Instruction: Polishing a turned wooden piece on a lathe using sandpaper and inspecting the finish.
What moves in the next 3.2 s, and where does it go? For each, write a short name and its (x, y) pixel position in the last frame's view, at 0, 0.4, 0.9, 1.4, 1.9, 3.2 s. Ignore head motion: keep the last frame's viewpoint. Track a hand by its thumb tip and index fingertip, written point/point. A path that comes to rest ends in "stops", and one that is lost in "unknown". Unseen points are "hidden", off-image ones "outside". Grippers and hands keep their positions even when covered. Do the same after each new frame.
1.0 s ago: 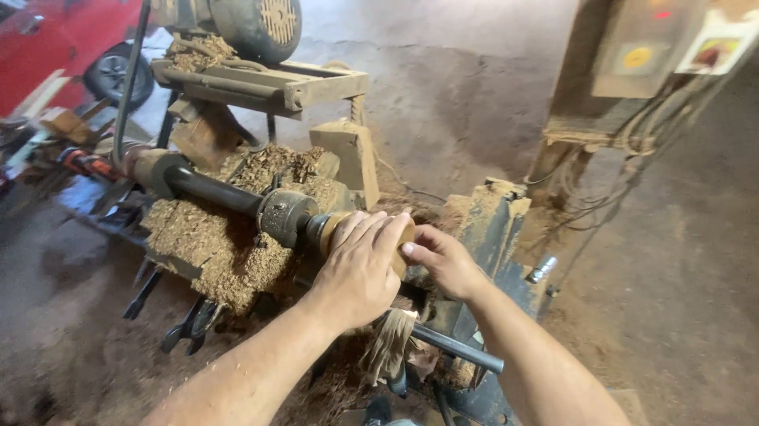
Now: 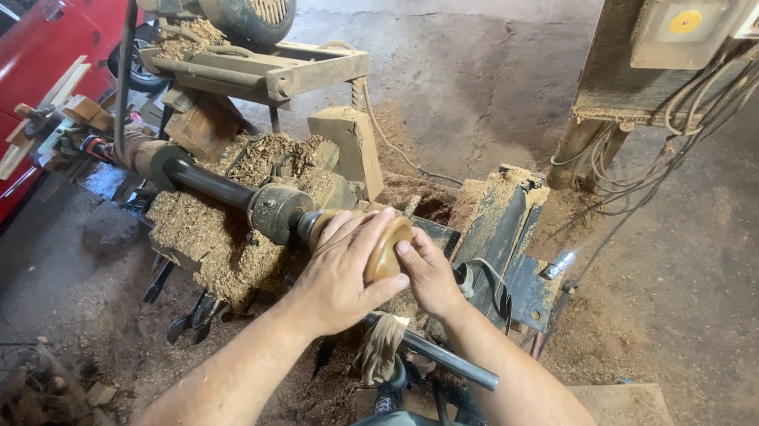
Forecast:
turned wooden piece: (370, 245) (370, 252) (371, 256) (373, 251) (364, 243) (324, 259)
left hand: (406, 282)/(392, 214) (402, 308)/(381, 222) (397, 310)/(382, 225) (405, 300)/(386, 222) (391, 268)/(385, 220) (294, 396)/(286, 364)
right hand: (398, 241)/(388, 234) (385, 250)/(388, 238) (386, 248)/(383, 238) (402, 243)/(394, 231) (409, 225)/(386, 218) (333, 255)/(351, 228)

